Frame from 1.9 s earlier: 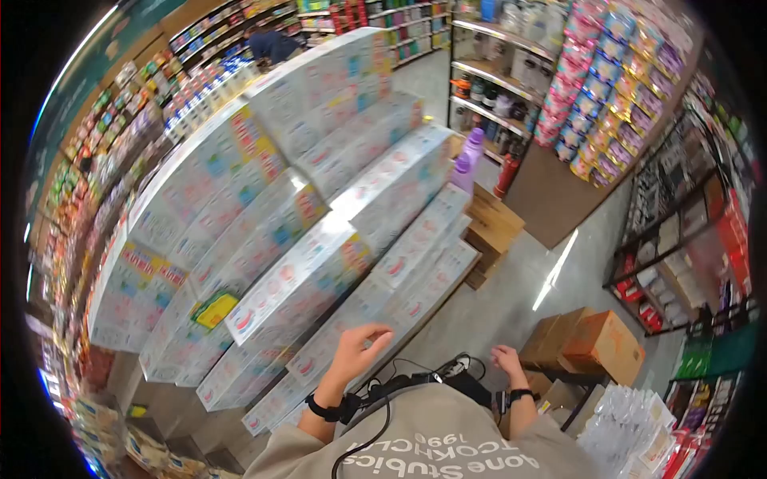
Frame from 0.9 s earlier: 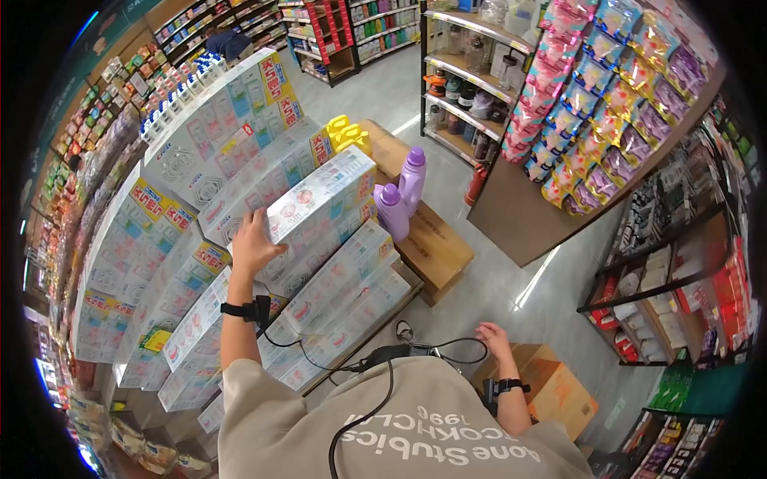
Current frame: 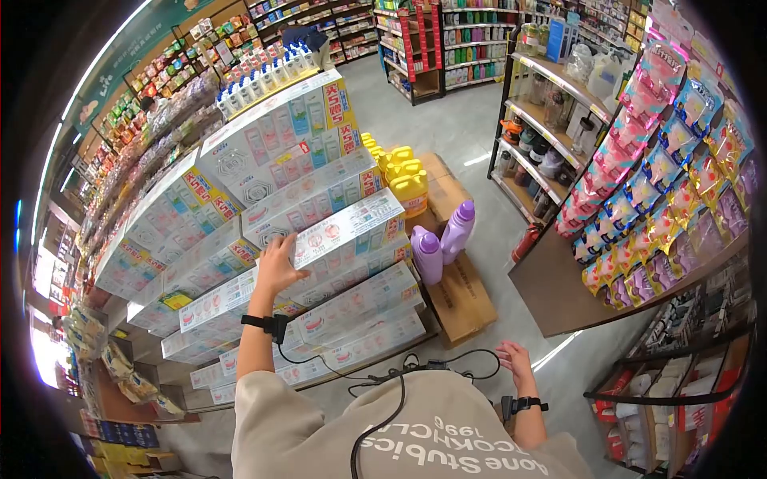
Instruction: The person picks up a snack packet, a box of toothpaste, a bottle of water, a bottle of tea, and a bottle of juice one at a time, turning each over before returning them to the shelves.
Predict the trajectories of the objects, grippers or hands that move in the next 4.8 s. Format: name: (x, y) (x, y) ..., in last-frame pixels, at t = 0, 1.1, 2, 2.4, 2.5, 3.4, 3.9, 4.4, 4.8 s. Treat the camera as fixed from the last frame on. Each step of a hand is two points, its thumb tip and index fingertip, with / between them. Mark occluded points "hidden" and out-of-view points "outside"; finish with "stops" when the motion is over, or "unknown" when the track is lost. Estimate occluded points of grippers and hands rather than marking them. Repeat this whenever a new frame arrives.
large white printed product box: (280, 140) (278, 66) (283, 109) (296, 130) (297, 131) (290, 136) (290, 136) hidden hidden
left hand: (306, 275)/(293, 236) (233, 106)/(220, 68) (262, 126)/(249, 93) (262, 136)/(259, 108) (260, 138)/(257, 108) (334, 221)/(331, 196) (587, 344)/(589, 329) (629, 358)/(632, 353) (655, 369)/(659, 367)
right hand: (507, 345)/(502, 343) (511, 360)/(508, 359) (512, 353)/(509, 352) (524, 370)/(521, 369) (523, 368)/(520, 367) (528, 412)/(524, 413) (547, 410)/(543, 409) (553, 420)/(549, 420) (565, 435)/(564, 432)

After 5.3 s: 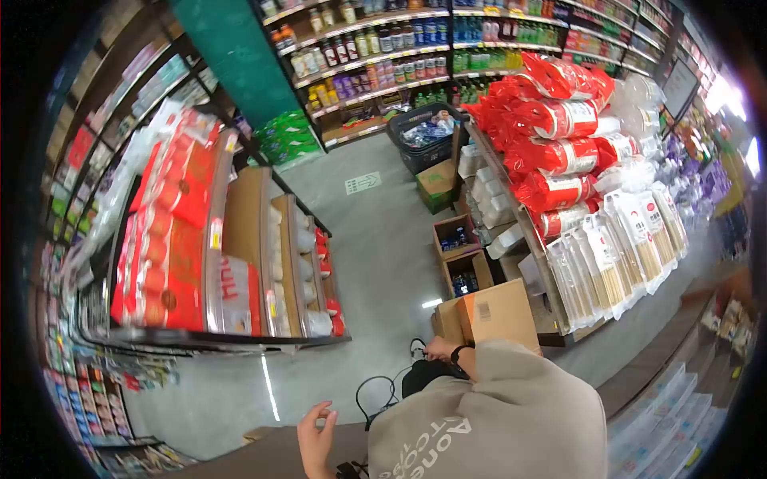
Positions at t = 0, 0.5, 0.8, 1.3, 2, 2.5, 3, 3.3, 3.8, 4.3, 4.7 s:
black shopping basket of bottles: (427, 134) (427, 134) (427, 134) (427, 134) (427, 134) (427, 134) (427, 134) (431, 132) (438, 129) (464, 117) (484, 112)
clear Ganten water bottle with white cap: hidden hidden hidden hidden hidden hidden (436, 122) (438, 123) (444, 123) (469, 112) (489, 108)
left hand: (335, 415)/(328, 405) (317, 277)/(315, 270) (306, 203)/(309, 199) (313, 118)/(316, 117) unknown
right hand: (424, 350)/(426, 354) (412, 280)/(409, 284) (435, 265)/(434, 270) (402, 195)/(405, 201) unknown

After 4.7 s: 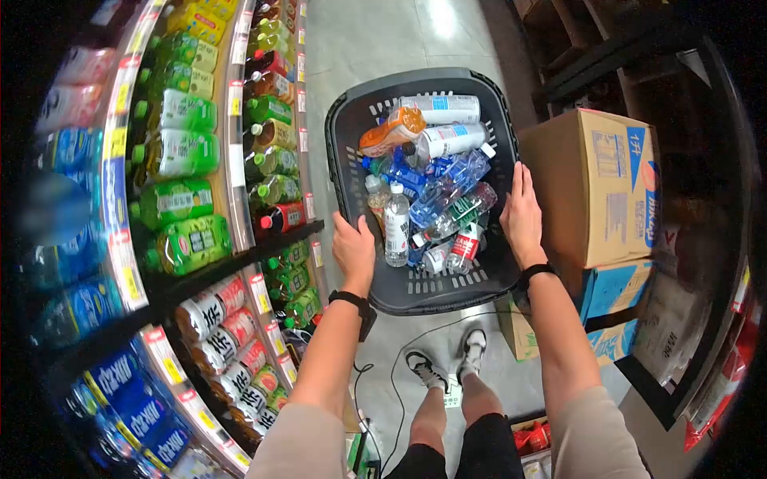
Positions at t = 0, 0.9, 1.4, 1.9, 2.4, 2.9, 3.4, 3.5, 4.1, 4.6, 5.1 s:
black shopping basket of bottles: (425, 192) (402, 15) outside outside outside outside outside stops
clear Ganten water bottle with white cap: (452, 186) (421, 11) outside outside outside outside outside outside outside outside hidden
left hand: (362, 218)/(338, 214) (342, 49)/(322, 50) outside outside outside outside outside outside unknown
right hand: (514, 196)/(521, 164) (478, 30)/(480, 8) outside outside outside outside outside outside outside outside unknown

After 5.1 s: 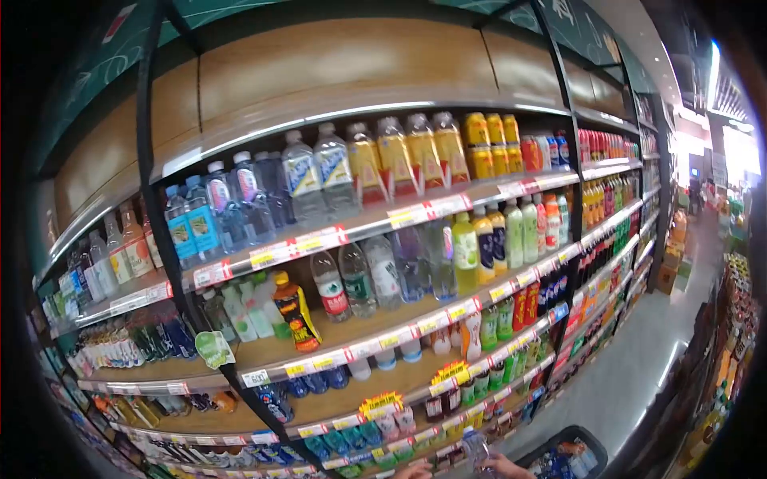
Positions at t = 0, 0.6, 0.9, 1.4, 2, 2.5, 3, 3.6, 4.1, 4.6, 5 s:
clear Ganten water bottle with white cap: (478, 455) (442, 436) (423, 427) (412, 421) (419, 419) (439, 411) (448, 416) (469, 412) (497, 422) (477, 416) (468, 420)
left hand: (427, 474)/(430, 465) outside/(390, 475) (403, 470)/(402, 456) (426, 468)/(416, 449) (442, 462)/(422, 436) (439, 453)/(421, 432) (449, 457)/(421, 432) (459, 456)/(437, 424) (466, 465)/(462, 431) (447, 459)/(442, 423) (426, 456)/(425, 433)
right hand: (481, 462)/(477, 462) (444, 442)/(437, 443) (436, 432)/(416, 435) (431, 409)/(391, 414) (429, 412)/(394, 411) (461, 385)/(434, 380) (475, 377)/(446, 381) (505, 375)/(474, 384) (540, 396)/(511, 403) (534, 364)/(506, 370) (510, 367)/(503, 376)

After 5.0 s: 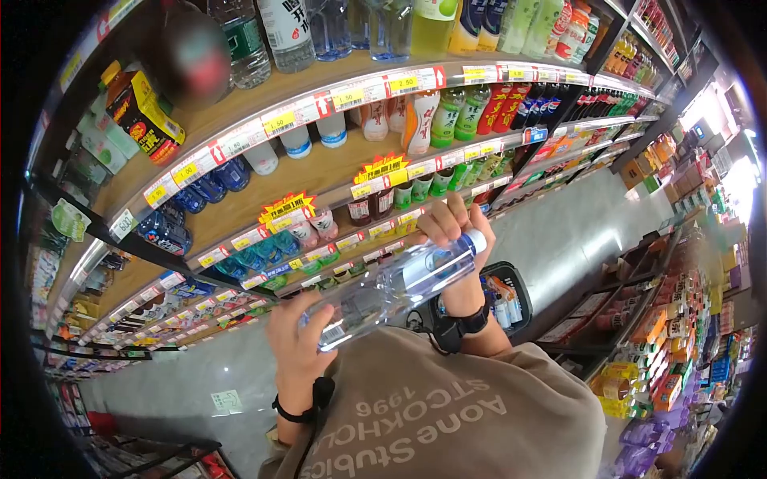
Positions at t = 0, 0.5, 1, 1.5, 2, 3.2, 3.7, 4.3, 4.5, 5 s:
clear Ganten water bottle with white cap: (395, 289) (432, 268) (471, 241) (472, 237) (453, 227) (452, 234) (451, 221) (430, 208) (428, 203) (421, 202)
left hand: (332, 327)/(327, 304) (382, 310)/(366, 281) (431, 299)/(389, 257) (372, 239)/(395, 245) (418, 269)/(404, 251) (415, 268)/(419, 283) (433, 286)/(426, 276) (450, 284)/(433, 238) (450, 279)/(429, 233) (447, 280)/(416, 228)
right hand: (480, 208)/(467, 223) (509, 191)/(494, 207) (547, 218)/(510, 184) (537, 239)/(498, 191) (505, 191)/(474, 186) (483, 219)/(480, 184) (472, 226)/(486, 166) (458, 221)/(458, 177) (456, 228)/(458, 196) (444, 259)/(446, 232)

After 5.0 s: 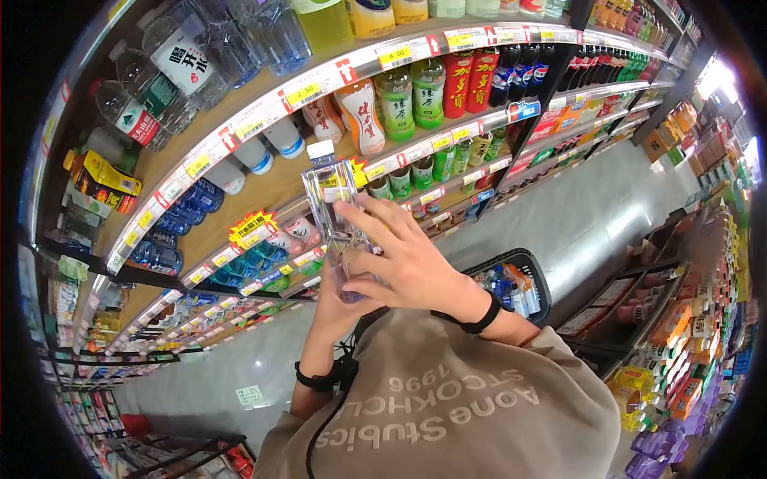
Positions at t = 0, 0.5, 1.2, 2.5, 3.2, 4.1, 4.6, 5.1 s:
clear Ganten water bottle with white cap: (339, 222) (342, 219) (317, 221) (228, 135) (198, 41) (221, 49) hidden hidden
left hand: (384, 301)/(351, 244) (389, 300)/(348, 238) (374, 284)/(340, 241) (272, 152)/(215, 116) (213, 45)/(175, 18) (172, 106)/(151, 90) (360, 202)/(354, 201) (365, 266)/(357, 266)
right hand: (356, 287)/(353, 259) (355, 302)/(353, 277) (361, 318)/(338, 289) (393, 222)/(375, 194) (463, 234)/(454, 231) (490, 239)/(483, 240) (488, 320)/(486, 327) (484, 312)/(489, 306)

